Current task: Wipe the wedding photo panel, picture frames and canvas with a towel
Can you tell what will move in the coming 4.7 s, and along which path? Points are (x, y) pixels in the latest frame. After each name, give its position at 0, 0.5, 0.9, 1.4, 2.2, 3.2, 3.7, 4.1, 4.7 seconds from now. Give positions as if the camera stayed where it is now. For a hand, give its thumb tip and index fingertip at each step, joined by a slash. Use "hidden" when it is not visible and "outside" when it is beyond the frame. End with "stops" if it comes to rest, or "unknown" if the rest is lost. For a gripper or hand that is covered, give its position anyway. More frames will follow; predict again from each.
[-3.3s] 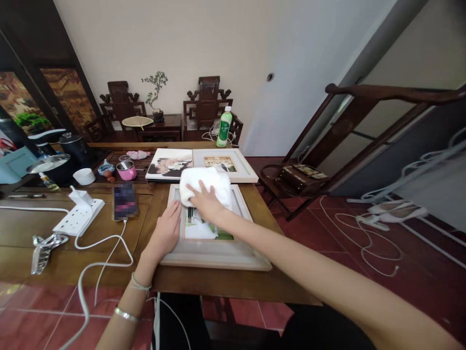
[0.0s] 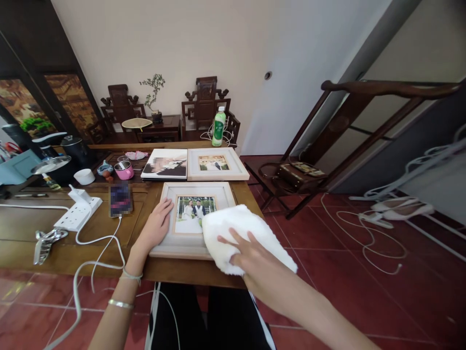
white folded towel: (245, 239) (235, 201) (239, 231) (230, 222) (198, 188) (232, 194) (238, 243) (234, 203) (222, 233)
right hand: (256, 270)/(228, 270) (233, 224)/(219, 220) (244, 261)/(221, 260) (229, 246)/(211, 241) (198, 201)/(185, 201) (236, 216)/(220, 214) (243, 269)/(223, 273) (234, 223)/(218, 218) (218, 260)/(198, 257)

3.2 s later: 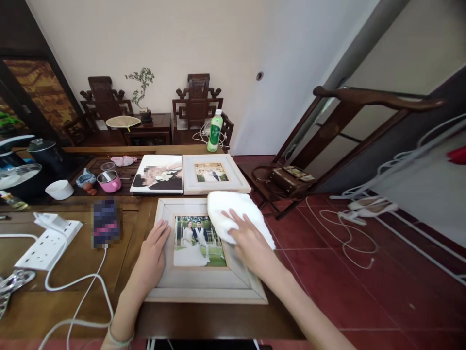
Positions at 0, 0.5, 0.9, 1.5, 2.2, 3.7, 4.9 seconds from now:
white folded towel: (239, 218) (252, 285) (242, 231) (233, 273) (247, 243) (260, 195) (231, 213)
right hand: (246, 246)/(226, 241) (263, 324)/(237, 327) (244, 257)/(224, 248) (232, 314)/(205, 305) (248, 274)/(229, 268) (258, 233)/(236, 227) (226, 234)/(214, 225)

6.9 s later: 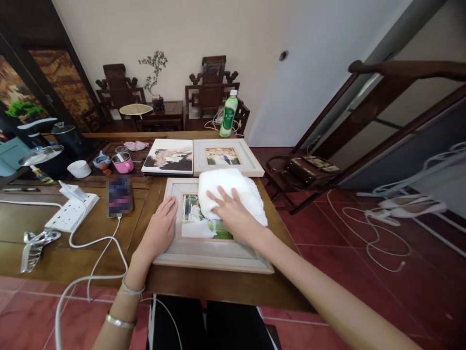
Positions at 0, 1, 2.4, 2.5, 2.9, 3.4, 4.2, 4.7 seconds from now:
white folded towel: (232, 196) (227, 212) (215, 215) (212, 194) (203, 212) (261, 238) (270, 236) (254, 191)
left hand: (174, 216)/(180, 202) (174, 216)/(181, 202) (176, 215)/(181, 200) (178, 215)/(179, 196) (174, 212)/(172, 190) (177, 215)/(180, 201) stops
right hand: (231, 215)/(213, 215) (222, 237)/(204, 231) (212, 235)/(193, 231) (202, 213)/(188, 208) (177, 236)/(174, 232) (246, 262)/(241, 273) (268, 265)/(256, 276) (255, 213)/(238, 214)

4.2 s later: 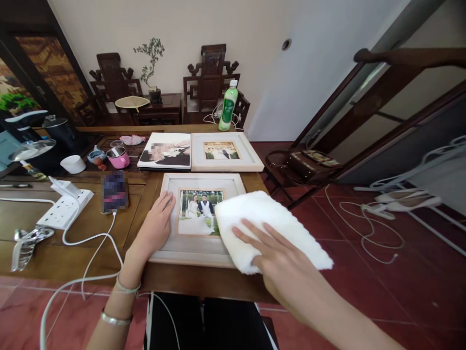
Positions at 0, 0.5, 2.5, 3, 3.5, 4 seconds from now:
white folded towel: (268, 232) (253, 186) (258, 234) (236, 199) (238, 213) (236, 211)
right hand: (265, 262)/(254, 273) (253, 208)/(235, 209) (272, 251)/(247, 252) (232, 223)/(217, 218) (250, 239)/(217, 231) (239, 241)/(217, 235)

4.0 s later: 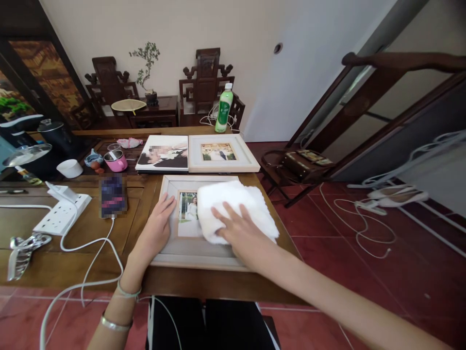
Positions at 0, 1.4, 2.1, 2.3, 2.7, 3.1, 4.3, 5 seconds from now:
white folded towel: (236, 212) (222, 236) (235, 246) (230, 255) (223, 191) (230, 244) (215, 237) (219, 237)
right hand: (240, 241)/(217, 236) (226, 267)/(197, 261) (240, 281)/(208, 274) (239, 289)/(202, 281) (219, 211)/(200, 202) (239, 278)/(206, 274) (224, 268)/(191, 260) (226, 270)/(194, 265)

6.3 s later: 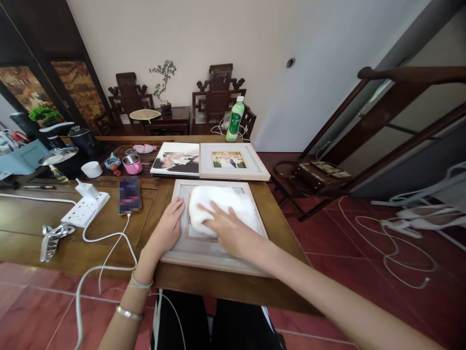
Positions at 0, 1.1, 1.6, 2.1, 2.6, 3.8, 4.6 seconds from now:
white folded towel: (223, 212) (271, 233) (261, 203) (240, 206) (215, 187) (249, 192) (247, 224)
right hand: (230, 234)/(199, 228) (281, 262)/(260, 270) (259, 224)/(238, 219) (252, 223)/(226, 214) (215, 202)/(199, 201) (243, 210)/(227, 201) (243, 249)/(220, 239)

